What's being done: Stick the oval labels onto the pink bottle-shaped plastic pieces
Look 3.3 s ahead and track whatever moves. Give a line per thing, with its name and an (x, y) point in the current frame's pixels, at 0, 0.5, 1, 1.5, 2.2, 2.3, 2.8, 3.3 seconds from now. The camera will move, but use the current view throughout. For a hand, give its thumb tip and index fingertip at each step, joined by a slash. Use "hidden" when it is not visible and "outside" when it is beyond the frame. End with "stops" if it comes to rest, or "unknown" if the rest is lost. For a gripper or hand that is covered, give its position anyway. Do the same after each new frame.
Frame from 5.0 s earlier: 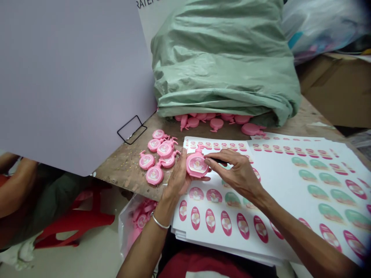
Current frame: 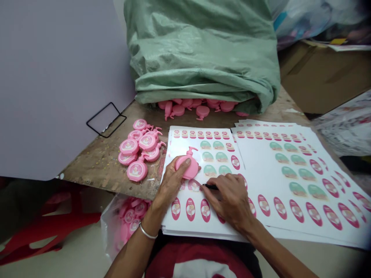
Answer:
pink plastic pump bottle piece: (187, 166) (187, 169) (187, 174) (188, 173) (182, 183) (156, 180) (107, 151) hidden
bunch of labelled pink bottle pieces: (140, 149) (140, 149) (140, 149) (140, 149) (140, 149) (140, 149) (140, 149) (132, 159)
black tweezers: (210, 186) (218, 167) (212, 167) (212, 167) (216, 146) (217, 152) (225, 159) (225, 159)
pink oval label: (194, 185) (194, 169) (189, 168) (189, 169) (188, 177) (167, 175) (123, 148) hidden
left hand: (191, 159)/(192, 157) (177, 153)/(187, 152) (175, 155)/(189, 153) (173, 154)/(191, 154) (176, 168)/(181, 166) (160, 166)/(165, 167) (134, 155)/(132, 147) (115, 137)/(132, 142)
right hand: (205, 186)/(208, 187) (208, 168)/(204, 161) (201, 168)/(197, 162) (201, 167)/(198, 162) (199, 155)/(207, 144) (208, 155)/(209, 153) (187, 169)/(186, 146) (147, 179)/(137, 147)

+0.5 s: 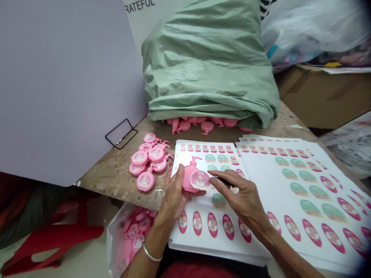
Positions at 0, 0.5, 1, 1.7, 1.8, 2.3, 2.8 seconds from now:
pink plastic pump bottle piece: (193, 178) (194, 180) (195, 180) (193, 188) (172, 185) (133, 160) hidden
bunch of labelled pink bottle pieces: (150, 159) (150, 159) (150, 159) (150, 159) (150, 159) (150, 159) (143, 169)
black tweezers: (223, 181) (218, 180) (218, 180) (221, 160) (223, 166) (231, 173) (231, 173)
pink oval label: (200, 180) (196, 179) (195, 180) (194, 188) (174, 185) (136, 158) hidden
left hand: (185, 165)/(193, 164) (183, 166)/(196, 165) (181, 165)/(197, 166) (183, 178)/(188, 177) (169, 176)/(173, 177) (145, 166)/(144, 158) (130, 149)/(143, 153)
right hand: (213, 179)/(209, 173) (206, 179)/(202, 173) (206, 178)/(203, 173) (204, 167)/(212, 158) (213, 168)/(214, 166) (194, 181)/(192, 158) (155, 190)/(148, 159)

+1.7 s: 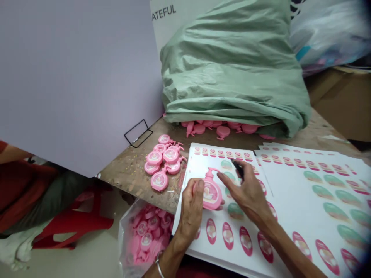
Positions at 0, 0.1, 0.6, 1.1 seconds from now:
pink plastic pump bottle piece: (210, 193) (188, 187) (151, 159) hidden
bunch of labelled pink bottle pieces: (164, 160) (164, 160) (164, 160) (156, 168)
black tweezers: (238, 167) (239, 173) (249, 182) (249, 182)
pink oval label: (209, 193) (189, 187) (151, 157) hidden
left hand: (199, 182)/(203, 181) (185, 178)/(188, 180) (161, 165)/(160, 158) (147, 148)/(158, 153)
right hand: (221, 173)/(229, 163) (230, 174)/(231, 172) (209, 185)/(209, 162) (168, 190)/(162, 158)

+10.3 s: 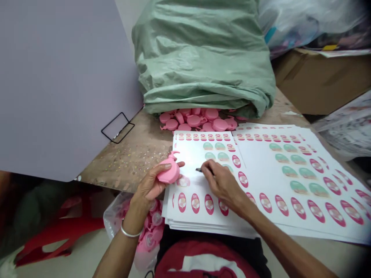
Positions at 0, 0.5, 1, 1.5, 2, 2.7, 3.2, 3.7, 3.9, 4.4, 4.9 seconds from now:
pink plastic pump bottle piece: (169, 171) (183, 159) (183, 158) (190, 160) (192, 163) (190, 163) (186, 172) (153, 145) stops
pink plastic pump bottle piece: (220, 124) (220, 124) (220, 124) (220, 124) (220, 124) (220, 124) (220, 124) (220, 120) (202, 164) (219, 192) (174, 183)
black tweezers: (201, 170) (197, 179) (196, 179) (216, 159) (213, 161) (211, 163) (213, 141) (226, 114) (207, 157) (232, 175) (262, 180)
pink oval label: (183, 181) (183, 181) (182, 181) (193, 159) (192, 162) (191, 163) (186, 171) (152, 145) stops
left hand: (174, 166)/(177, 158) (189, 156)/(189, 151) (189, 153)/(188, 151) (177, 145)/(194, 148) (179, 148)/(196, 149) (178, 147)/(192, 147) (195, 167)/(191, 160) (161, 142)/(157, 140) (194, 149)/(204, 155) (228, 199)/(219, 168) (186, 178)/(180, 170)
right hand: (202, 167)/(200, 171) (195, 176)/(195, 179) (189, 179)/(194, 181) (203, 156)/(200, 152) (202, 159)/(199, 155) (199, 160)/(197, 155) (202, 149)/(210, 132) (215, 128)/(221, 118) (208, 166)/(201, 146) (223, 170)/(219, 168) (242, 180)/(252, 172)

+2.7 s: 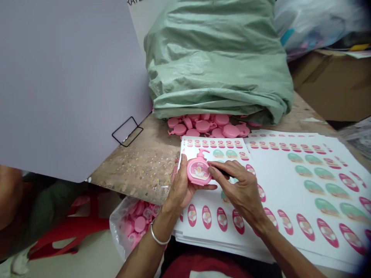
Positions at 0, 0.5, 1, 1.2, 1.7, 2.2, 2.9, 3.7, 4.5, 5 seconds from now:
pink plastic pump bottle piece: (199, 171) (194, 181) (160, 150) stops
pink plastic pump bottle piece: (231, 131) (231, 131) (232, 126) (212, 173) (231, 206) (181, 191) (179, 191) (166, 176) (188, 176) (188, 176)
black tweezers: (223, 174) (224, 149) (239, 120) (218, 166) (246, 189) (280, 195) outside (255, 182) (219, 190) (235, 188)
white sticker sheet: (220, 189) (220, 189) (220, 189) (220, 189) (220, 189) (215, 187) (320, 195) (308, 188) stops
pink oval label: (199, 171) (194, 180) (159, 150) stops
left hand: (187, 155)/(201, 155) (205, 178)/(200, 169) (169, 148)/(165, 145) (204, 157)/(214, 164) (242, 217)/(232, 180) (194, 188)/(188, 178) (192, 189)/(183, 177) (178, 171)/(175, 167) (192, 168)/(192, 167) (191, 168)/(192, 166)
right hand: (210, 169)/(207, 164) (212, 157)/(221, 139) (226, 135)/(232, 124) (219, 177)/(212, 155) (237, 183)/(232, 179) (257, 194)/(269, 185) outside (260, 183)/(252, 182) (215, 186)/(215, 191) (218, 187)/(220, 187)

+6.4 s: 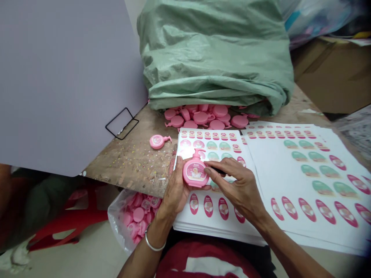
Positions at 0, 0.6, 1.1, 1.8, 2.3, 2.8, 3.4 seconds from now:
pink plastic pump bottle piece: (195, 172) (160, 164) (161, 154) stops
pink plastic pump bottle piece: (217, 125) (217, 125) (211, 122) (169, 154) (184, 159) (183, 158) (194, 164)
black tweezers: (217, 171) (233, 133) (223, 145) (203, 168) (197, 179) (194, 182) (219, 164)
pink oval label: (196, 172) (160, 164) (160, 153) stops
pink oval label: (183, 180) (183, 180) (183, 180) (183, 180) (183, 180) (182, 180) (197, 163)
left hand: (185, 157)/(198, 156) (165, 156)/(164, 158) (180, 159)/(181, 157) (175, 147)/(175, 140) (190, 155)/(187, 151) (188, 153)/(189, 152) (184, 148)/(199, 151)
right hand: (206, 169)/(203, 164) (221, 135)/(227, 129) (211, 118)/(219, 120) (197, 168)/(196, 167) (196, 177)/(197, 181) (189, 182)/(192, 185) (208, 163)/(205, 157)

